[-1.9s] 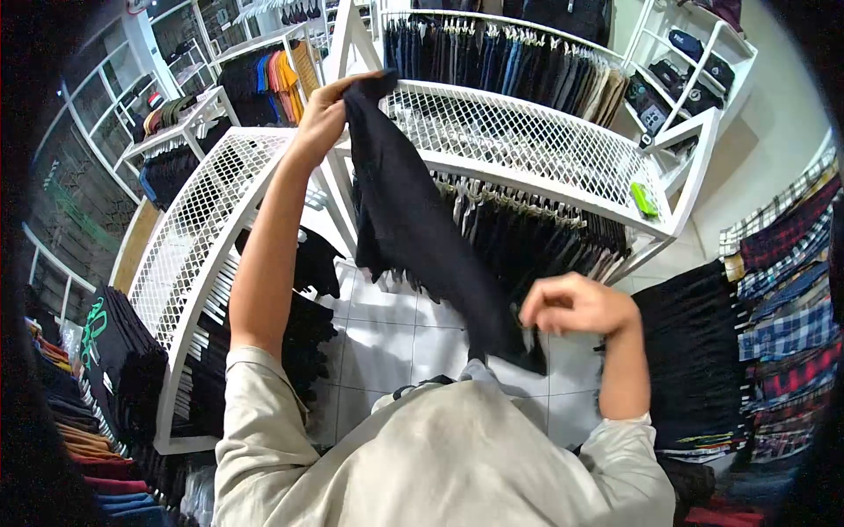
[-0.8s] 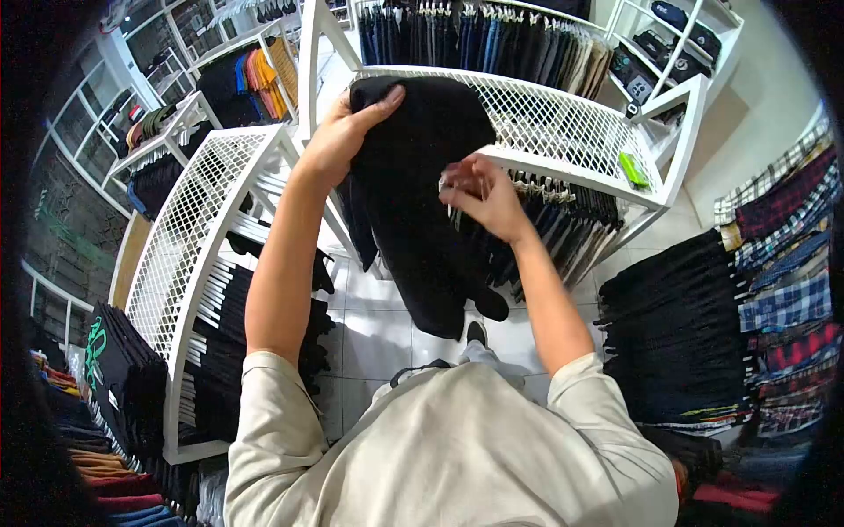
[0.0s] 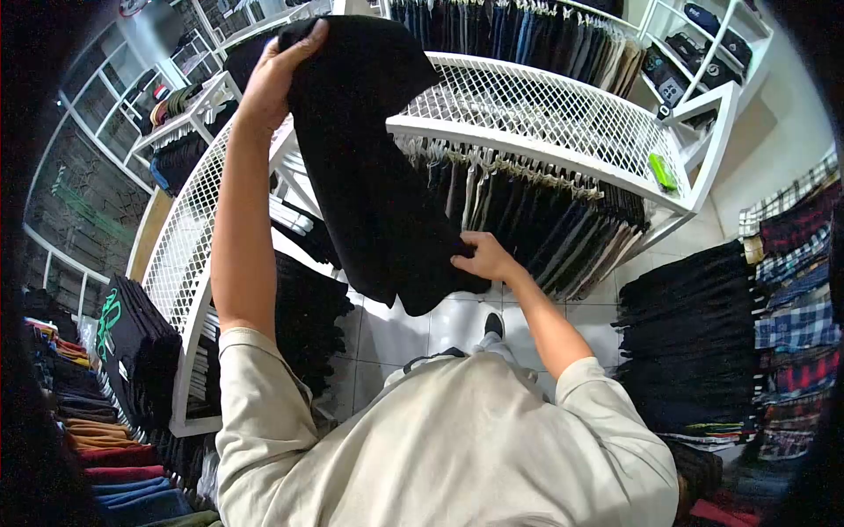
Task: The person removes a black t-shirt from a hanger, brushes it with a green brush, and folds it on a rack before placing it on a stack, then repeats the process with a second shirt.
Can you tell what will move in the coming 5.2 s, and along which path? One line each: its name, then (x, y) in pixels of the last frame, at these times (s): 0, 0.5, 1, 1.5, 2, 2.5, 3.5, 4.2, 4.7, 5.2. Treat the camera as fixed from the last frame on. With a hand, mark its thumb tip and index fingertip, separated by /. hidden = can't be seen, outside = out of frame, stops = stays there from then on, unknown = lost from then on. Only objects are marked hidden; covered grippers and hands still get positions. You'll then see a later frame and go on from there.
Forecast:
black t-shirt with orange and white lettering: (376, 178) (396, 189) (481, 165) (524, 76) (521, 103) (512, 127) (509, 106) (498, 96) (529, 82) (523, 81)
left hand: (321, 27)/(319, 33) (280, 43)/(294, 55) (303, 58)/(313, 71) outside (432, 25)/(429, 32) (390, 69)/(398, 61) (399, 53)/(397, 52) (430, 173)/(418, 178) (400, 116)/(408, 119) (428, 11)/(434, 21)
right hand: (453, 260)/(455, 241) (565, 236)/(568, 232) (684, 178)/(682, 168) (671, 49)/(669, 54) (626, 104)/(628, 104) (634, 117)/(632, 115) (622, 100)/(632, 97) (582, 155)/(583, 147) (636, 174)/(635, 170) (634, 112)/(635, 110)

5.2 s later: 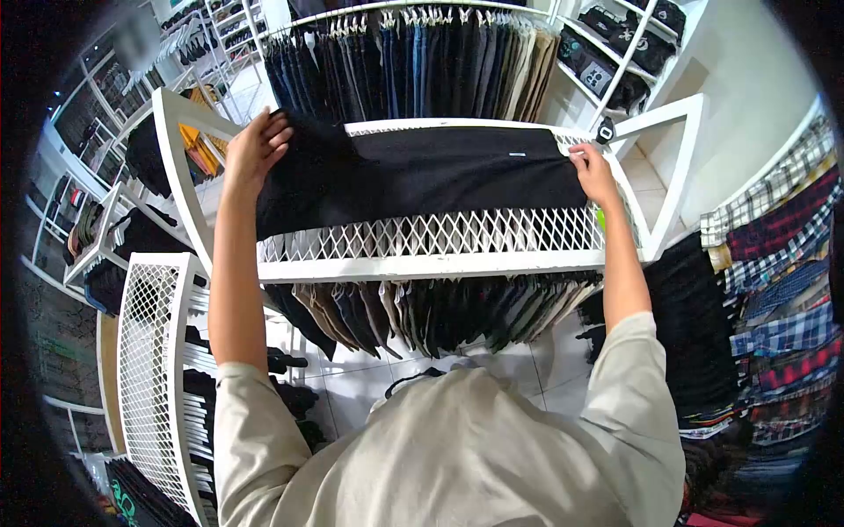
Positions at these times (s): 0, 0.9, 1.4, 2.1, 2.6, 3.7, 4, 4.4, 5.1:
black t-shirt with orange and white lettering: (415, 175) (389, 178) (408, 176) (450, 170) (452, 168) (314, 194) (311, 190) (307, 127) (378, 208)
left hand: (264, 108)/(280, 115) (254, 224)/(248, 231) (334, 239)/(326, 227) (578, 209)/(575, 192) (574, 187)/(577, 178) (254, 225)/(244, 231) (256, 225)/(243, 230) (227, 140)/(214, 139) (417, 303)/(406, 286)
right hand: (572, 156)/(572, 151) (535, 209)/(549, 193) (549, 197)/(560, 180) (539, 135)/(539, 130) (540, 131)/(543, 130) (273, 152)/(282, 146) (273, 151)/(280, 143) (308, 31)/(311, 28) (480, 194)/(464, 195)

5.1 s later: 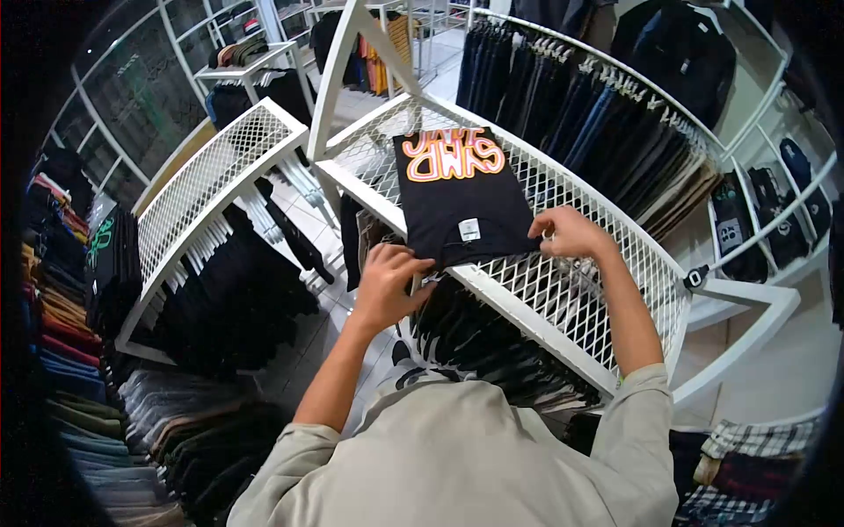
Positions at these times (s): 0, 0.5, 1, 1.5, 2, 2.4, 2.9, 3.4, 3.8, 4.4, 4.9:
black t-shirt with orange and white lettering: (459, 195) (460, 193) (454, 208) (449, 222) (338, 246) (156, 277) (97, 260) (99, 273) (101, 264) stops
left hand: (428, 283)/(430, 263) (431, 238)/(408, 233) (419, 252)/(422, 250) (407, 234)/(417, 239) (285, 245)/(298, 239) (119, 293)/(129, 281) (72, 281)/(79, 280) (92, 319)/(92, 320) (176, 325)/(175, 319) (243, 264)/(244, 261) (276, 242)/(268, 228)
right hand: (547, 246)/(535, 237) (515, 201)/(528, 203) (503, 201)/(525, 199) (496, 199)/(499, 213) (364, 211)/(373, 205) (151, 243)/(154, 235) (99, 239)/(105, 236) (108, 281)/(120, 254) (182, 309)/(185, 299) (270, 257)/(275, 250) (271, 222)/(277, 213)

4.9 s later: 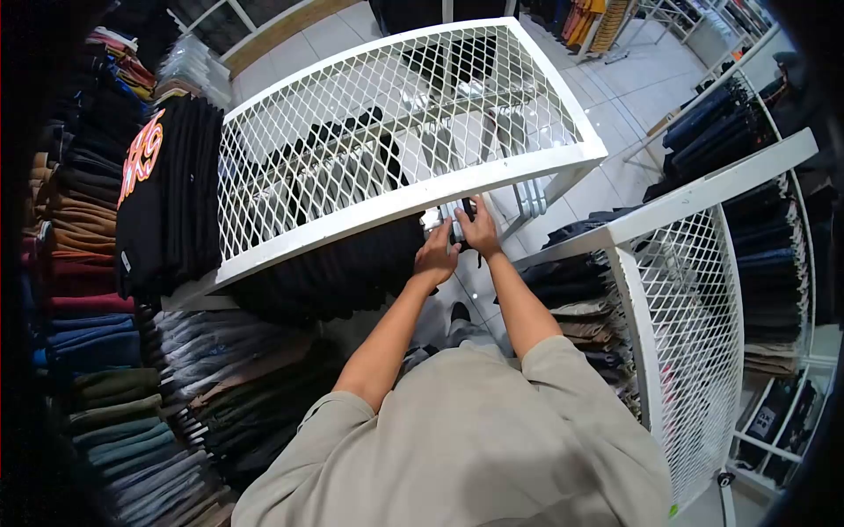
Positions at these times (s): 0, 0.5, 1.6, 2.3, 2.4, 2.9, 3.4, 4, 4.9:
black t-shirt with dark print: (470, 229) (469, 251) (515, 379) (564, 482) (570, 485) (573, 481) (548, 495) (533, 483) (532, 480)
white plastic hanger: (455, 221) (459, 212) (546, 363) (614, 513) (619, 513) (618, 508) (583, 523) (571, 514) (556, 517)
green brush: (673, 511) (673, 511) (673, 511) (673, 511) (665, 516) outside outside outside outside
left hand: (457, 246)/(450, 217) (459, 253)/(457, 222) (509, 356)/(523, 320) (600, 520)/(616, 508) (606, 521)/(621, 509) (605, 517)/(619, 503) outside/(581, 518) (557, 522)/(568, 512) (545, 525)/(557, 518)
right hand: (457, 210)/(466, 196) (464, 207)/(477, 205) (533, 425)/(550, 431) outside (664, 520)/(677, 523) outside outside outside outside

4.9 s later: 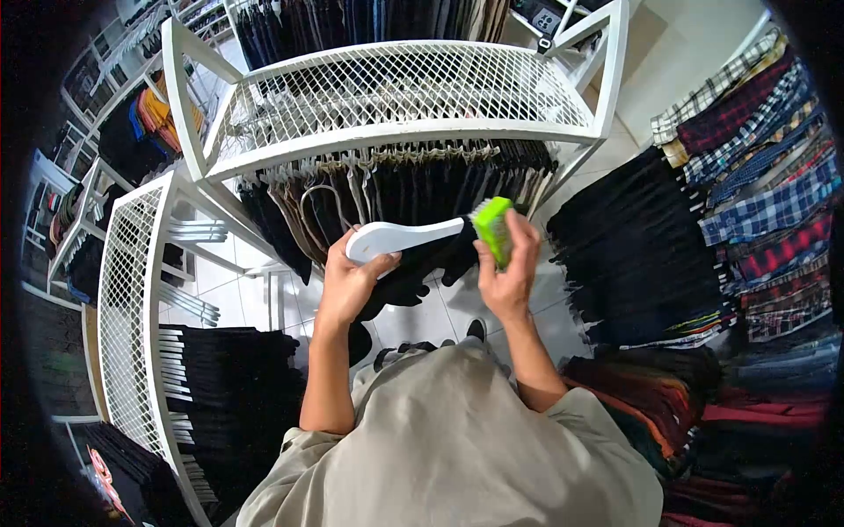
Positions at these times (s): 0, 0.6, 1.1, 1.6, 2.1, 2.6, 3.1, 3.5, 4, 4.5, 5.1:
black t-shirt with dark print: (415, 271) (429, 273) (419, 277) (418, 272) (375, 265) (359, 263) (363, 263) (366, 265) (366, 267) (390, 279) (397, 283)
white plastic hanger: (381, 238) (372, 252) (370, 260) (372, 268) (390, 287) (383, 292) (384, 293) (387, 294) (386, 292) (341, 247) (330, 254)
green brush: (493, 228) (511, 218) (519, 211) (521, 212) (524, 190) (517, 179) (498, 196) (514, 193) (489, 212) (457, 218) (505, 197)
left hand: (396, 253)/(390, 238) (400, 264)/(391, 257) (393, 270)/(389, 262) (385, 273)/(385, 255) (372, 296)/(397, 259) (363, 293)/(392, 267) (363, 295)/(392, 270) (367, 295)/(393, 272) (366, 295)/(393, 269) (354, 249)/(356, 264) (341, 257)/(340, 280)
right hand: (478, 246)/(511, 213) (498, 225)/(529, 201) (509, 215)/(533, 194) (512, 214)/(531, 191) (515, 195)/(526, 174) (514, 183)/(520, 163) (489, 208)/(497, 179) (505, 201)/(515, 175) (479, 226)/(496, 188) (442, 235)/(474, 192) (486, 205)/(521, 185)

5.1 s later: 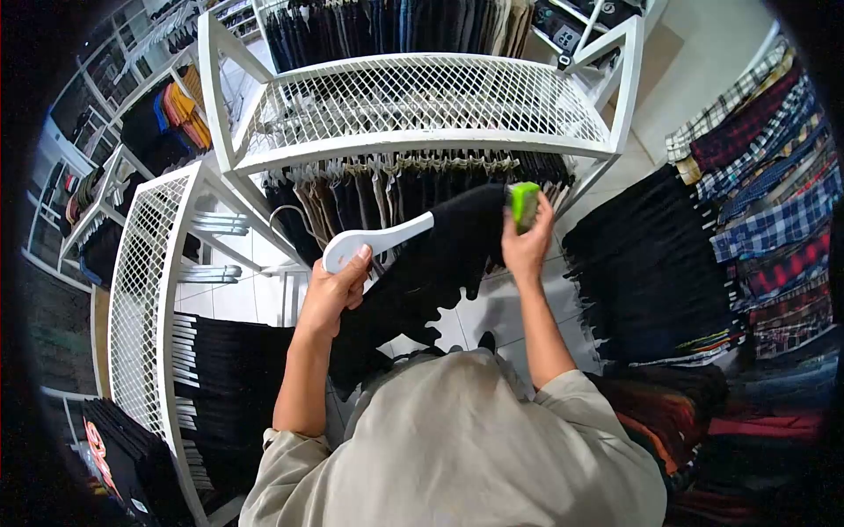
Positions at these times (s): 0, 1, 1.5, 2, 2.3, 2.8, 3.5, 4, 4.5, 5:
black t-shirt with dark print: (419, 277) (410, 277) (388, 297) (354, 300) (332, 333) (296, 298) (342, 304) (361, 300) (324, 278) (321, 273)
white plastic hanger: (357, 245) (350, 253) (349, 267) (319, 220) (256, 262) (234, 302) (292, 266) (326, 286) (361, 296) (360, 301)
green brush: (524, 204) (523, 216) (531, 214) (395, 259) (329, 292) (385, 191) (377, 235) (389, 230) (394, 227) (417, 210)
left hand: (368, 248)/(364, 271) (362, 252)/(360, 272) (377, 281)/(367, 277) (315, 228)/(270, 197) (266, 260)/(260, 255) (225, 298)/(245, 301) (299, 264)/(305, 272) (338, 285)/(336, 256) (346, 304)/(363, 263) (344, 302)/(368, 276)
right hand: (505, 211)/(539, 194) (505, 220)/(540, 199) (528, 212)/(534, 189) (387, 307)/(373, 255) (317, 322)/(317, 274) (372, 199)/(395, 165) (368, 256)/(390, 198) (387, 247)/(401, 191) (399, 247)/(388, 200) (420, 229)/(413, 193)

